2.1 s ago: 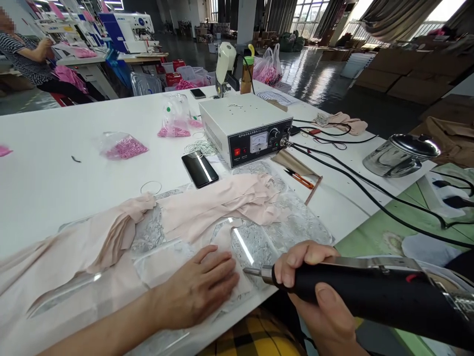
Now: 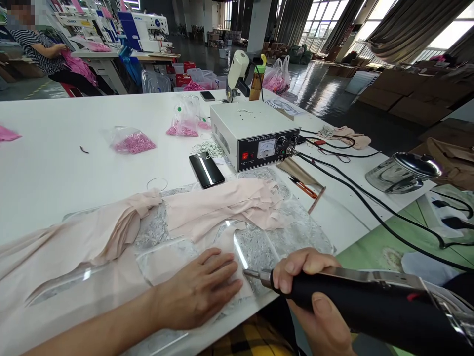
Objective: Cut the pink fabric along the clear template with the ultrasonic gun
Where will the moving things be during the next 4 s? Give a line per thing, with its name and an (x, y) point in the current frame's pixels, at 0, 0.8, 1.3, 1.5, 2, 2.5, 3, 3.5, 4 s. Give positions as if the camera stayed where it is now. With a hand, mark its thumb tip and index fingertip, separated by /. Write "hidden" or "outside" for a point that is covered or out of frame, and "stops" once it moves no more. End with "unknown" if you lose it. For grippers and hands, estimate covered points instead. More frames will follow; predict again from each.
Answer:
black ultrasonic gun: (359, 299) (373, 313) (371, 316) (367, 312) (337, 275) (332, 271) (372, 314) (374, 318) (353, 282)
pale pink fabric piece: (156, 277) (153, 277) (153, 272) (152, 272) (150, 276) (152, 273) (151, 296) (150, 280) (146, 279)
left hand: (230, 295)/(243, 286) (230, 295)/(243, 284) (228, 292)/(238, 275) (227, 293)/(238, 276) (228, 296)/(238, 277) (227, 296)/(237, 278) (231, 307)/(244, 286) (229, 288)/(238, 275) (228, 289)/(240, 276)
right hand: (321, 293)/(311, 277) (325, 304)/(310, 286) (328, 308)/(313, 288) (326, 306)/(312, 288) (303, 271)/(294, 254) (288, 262)/(284, 254) (329, 310)/(315, 289) (326, 310)/(314, 287) (313, 274)/(304, 258)

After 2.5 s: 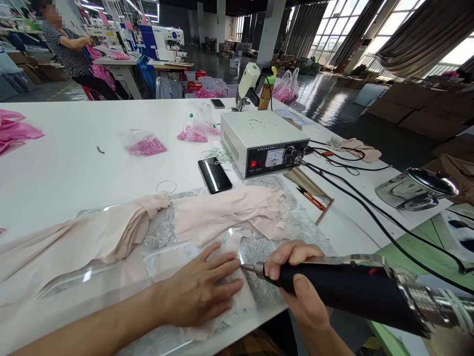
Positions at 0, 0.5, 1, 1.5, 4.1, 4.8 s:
black ultrasonic gun: (344, 287) (388, 336) (391, 341) (367, 301) outside outside
pale pink fabric piece: (159, 275) (158, 298) (159, 282) (154, 280) (181, 297) (177, 298)
left hand: (232, 305)/(242, 287) (236, 317)/(249, 296) (234, 296)/(244, 284) (233, 298)/(245, 285) (234, 292)/(236, 268) (232, 292)/(229, 267)
right hand: (298, 275)/(294, 265) (341, 328)/(327, 304) (338, 327)/(326, 303) (324, 289)/(315, 272) (331, 343)/(316, 313) (335, 351)/(322, 318)

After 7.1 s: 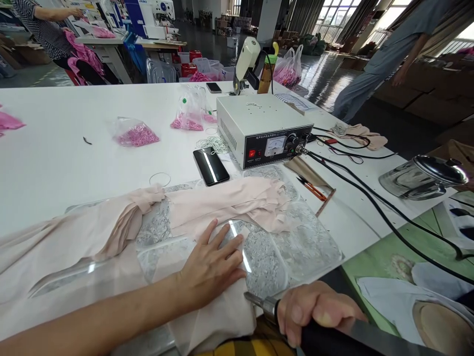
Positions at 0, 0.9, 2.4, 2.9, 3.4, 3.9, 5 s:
black ultrasonic gun: (363, 341) (364, 310) (350, 270) (360, 277) (362, 298) (358, 281) (372, 313)
pale pink fabric piece: (181, 321) (185, 318) (172, 283) (173, 280) (123, 318) (113, 328) (95, 335)
left hand: (246, 268)/(235, 263) (246, 271)/(236, 261) (246, 271)/(234, 262) (245, 272)/(234, 263) (192, 294)/(198, 284) (196, 334)/(205, 308) (196, 304)/(195, 308)
right hand: outside/(319, 320) (316, 300)/(309, 274) (300, 256)/(298, 241) (317, 261)/(309, 246) (365, 296)/(349, 277) (336, 277)/(326, 259) unknown

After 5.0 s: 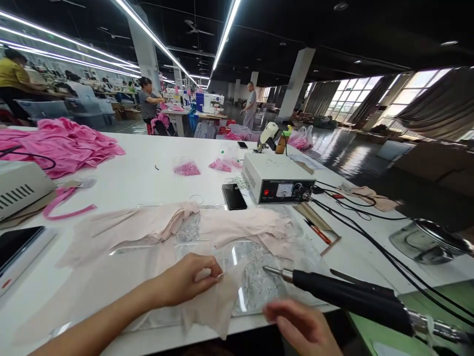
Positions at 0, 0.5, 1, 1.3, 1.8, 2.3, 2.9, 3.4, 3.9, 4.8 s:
pale pink fabric piece: (159, 272) (137, 283) (141, 283) (147, 290) (153, 305) (161, 266) (165, 268) (168, 257) (157, 225) (130, 221)
pale pink fabric piece: (244, 225) (244, 225) (244, 225) (244, 225) (244, 225) (244, 225) (244, 225) (244, 225) (244, 225) (232, 224)
left hand: (217, 279)/(215, 285) (188, 318)/(182, 311) (210, 299)/(211, 306) (187, 306)/(184, 312) (85, 327)/(69, 335) (101, 271)/(113, 284) (100, 304)/(114, 299) (124, 290)/(126, 293) (109, 224)/(117, 224) (217, 223)/(217, 214)

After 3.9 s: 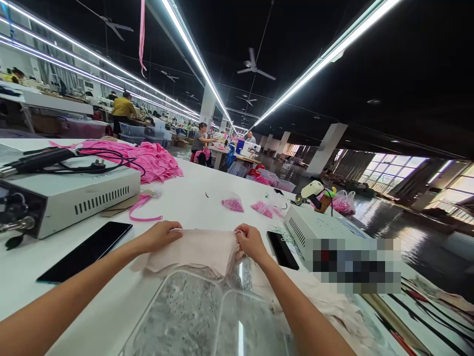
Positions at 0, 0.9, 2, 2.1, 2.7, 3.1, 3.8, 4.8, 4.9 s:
pale pink fabric piece: (199, 249) (177, 236) stops
pale pink fabric piece: (318, 302) (292, 282) (246, 333) (243, 340) (247, 320) (251, 313) (250, 312) (252, 310) (254, 310)
left hand: (182, 235)/(182, 237) (274, 273)/(273, 261) (214, 342)/(196, 352) outside outside outside outside outside outside
right hand: (230, 233)/(232, 226) (335, 346)/(323, 331) outside outside outside outside outside outside outside

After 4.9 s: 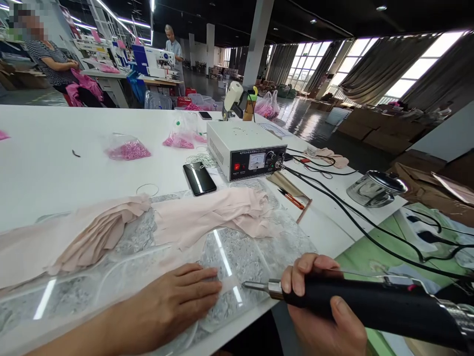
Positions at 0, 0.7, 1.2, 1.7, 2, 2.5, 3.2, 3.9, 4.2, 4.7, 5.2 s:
black ultrasonic gun: (374, 305) (355, 300) (349, 295) (341, 294) (340, 292) (335, 292) (325, 284) (336, 274) (327, 298) (317, 286) (307, 281)
pale pink fabric piece: (133, 287) (131, 290) (129, 290) (128, 291) (125, 292) (125, 292) (119, 294) (108, 307) (107, 306) stops
right hand: (341, 296)/(321, 268) (326, 289)/(312, 273) (322, 288)/(308, 272) (310, 287)/(300, 274) (313, 282)/(304, 270) (304, 280)/(295, 272) (290, 272)/(285, 263) (335, 261)/(308, 244) (314, 281)/(295, 259) (298, 273)/(285, 258) (293, 271)/(279, 253)

